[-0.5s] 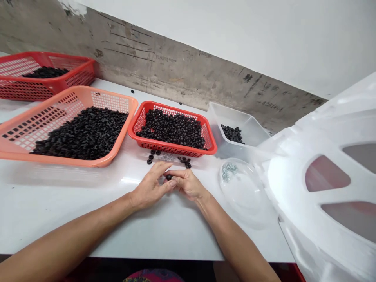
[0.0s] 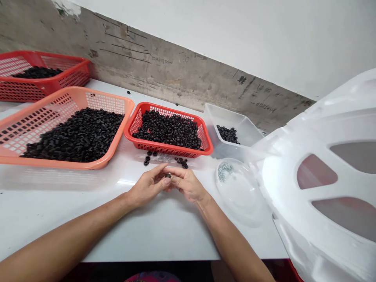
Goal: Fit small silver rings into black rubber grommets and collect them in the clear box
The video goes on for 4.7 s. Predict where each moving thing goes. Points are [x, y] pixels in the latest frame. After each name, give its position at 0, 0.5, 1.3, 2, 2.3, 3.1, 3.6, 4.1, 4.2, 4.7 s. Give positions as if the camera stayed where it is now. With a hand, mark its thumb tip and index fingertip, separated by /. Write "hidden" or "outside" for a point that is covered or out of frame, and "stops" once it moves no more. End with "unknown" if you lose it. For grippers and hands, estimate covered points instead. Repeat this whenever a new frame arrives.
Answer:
black rubber grommet: [168, 176] [180, 170] hidden hidden hidden hidden hidden hidden hidden hidden
left hand: [170, 180]/[171, 165] [167, 172]/[170, 170] [166, 175]/[168, 170] [166, 173]/[168, 170] [166, 173]/[167, 169] [154, 159]/[154, 154] [148, 164]/[147, 161] [149, 158]/[151, 156] [148, 155]/[150, 154] [153, 158]/[153, 158]
right hand: [168, 181]/[161, 176] [185, 168]/[175, 168] [233, 144]/[229, 142] [206, 161]/[205, 163] [206, 162]/[204, 164] [203, 166]/[201, 165] [184, 191]/[174, 189] [186, 189]/[171, 188] [176, 168]/[166, 168] [165, 164]/[157, 165]

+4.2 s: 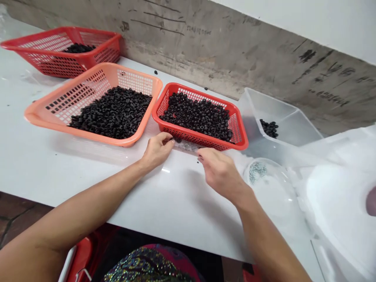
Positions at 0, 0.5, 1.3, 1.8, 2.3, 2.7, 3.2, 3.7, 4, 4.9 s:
black rubber grommet: [173, 146] [176, 144] [183, 151] [188, 156] [189, 163] [190, 164] [189, 161] [189, 162] [190, 162] [189, 166]
left hand: [175, 141]/[176, 141] [179, 146]/[179, 146] [187, 154]/[186, 150] [190, 162]/[192, 153] [191, 168]/[198, 163] [191, 168]/[197, 163] [190, 164]/[196, 158] [190, 164]/[192, 159] [191, 164]/[192, 159] [188, 169]/[192, 167]
right hand: [208, 161]/[195, 159] [190, 154]/[182, 153] [201, 158]/[194, 157] [199, 157]/[195, 157] [193, 163]/[189, 160] [196, 163]/[192, 160] [198, 163]/[195, 157] [199, 164]/[196, 160] [198, 165]/[198, 162] [196, 169]/[191, 170]

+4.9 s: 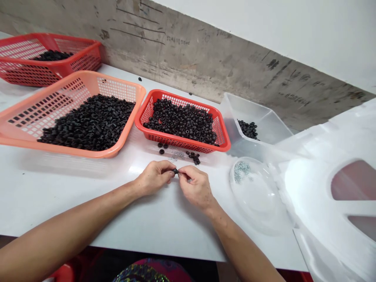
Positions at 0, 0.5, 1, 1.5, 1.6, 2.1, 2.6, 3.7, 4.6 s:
left hand: [174, 174]/[178, 172] [171, 176]/[175, 178] [176, 175]/[182, 176] [175, 175]/[181, 167] [175, 174]/[180, 167] [169, 164]/[171, 160] [158, 155]/[163, 148] [164, 156]/[169, 155] [165, 160]/[170, 156]
right hand: [182, 174]/[176, 175] [179, 176]/[174, 178] [179, 176]/[179, 171] [181, 176]/[173, 170] [180, 176]/[173, 170] [182, 171]/[178, 162] [262, 130]/[275, 119] [201, 162]/[195, 159] [200, 163]/[193, 160]

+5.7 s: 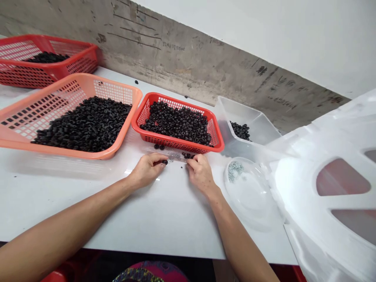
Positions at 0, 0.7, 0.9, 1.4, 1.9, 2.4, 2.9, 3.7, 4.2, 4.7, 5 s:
black rubber grommet: [165, 162] [173, 176] [173, 177] [173, 173] [172, 173] [173, 173] [174, 174] [174, 175] [173, 178] stops
left hand: [165, 164]/[170, 159] [169, 178]/[176, 178] [169, 178]/[176, 179] [173, 175]/[175, 171] [173, 175]/[174, 170] [173, 176]/[174, 170] [174, 177]/[175, 171] [169, 177]/[175, 178] [170, 178]/[177, 180] [170, 181]/[176, 183] [168, 180]/[174, 183]
right hand: [189, 164]/[185, 165] [179, 177]/[176, 179] [180, 177]/[176, 180] [184, 174]/[178, 171] [185, 172]/[180, 166] [183, 174]/[181, 171] [182, 177]/[180, 177] [181, 179]/[176, 181] [182, 180]/[175, 183] [178, 180]/[174, 181] [177, 181]/[173, 185]

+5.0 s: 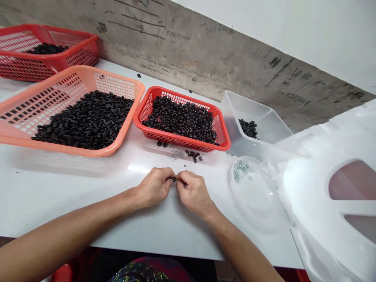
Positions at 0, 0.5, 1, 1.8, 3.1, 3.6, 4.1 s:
black rubber grommet: [174, 179] [178, 181] [179, 177] [253, 134] hidden hidden hidden
black rubber grommet: [159, 143] [159, 143] [159, 143] hidden [161, 157] [164, 159] [169, 163]
left hand: [171, 179]/[177, 183] [176, 180]/[183, 184] [172, 176]/[179, 171] [158, 156]/[163, 144] [160, 158]/[165, 155] [166, 165]/[178, 163] [168, 164]/[174, 161]
right hand: [181, 181]/[176, 185] [183, 183]/[176, 177] [182, 179]/[175, 174] [249, 136]/[247, 127] [203, 161]/[198, 156] [188, 168]/[178, 162] [193, 180]/[188, 183]

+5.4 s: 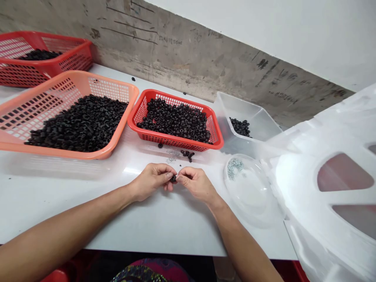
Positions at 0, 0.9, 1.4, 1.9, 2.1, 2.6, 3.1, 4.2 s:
left hand: [175, 174]/[178, 177] [176, 175]/[176, 170] [175, 175]/[174, 170] [175, 174]/[174, 171] [175, 175]/[174, 172] [174, 177]/[176, 174] [171, 177]/[176, 176] [170, 181]/[177, 184]
right hand: [176, 176]/[177, 181] [183, 171]/[180, 169] [184, 171]/[182, 169] [181, 175]/[179, 173] [180, 176]/[178, 177] [181, 178]/[173, 177] [179, 178]/[176, 178] [175, 182]/[175, 180]

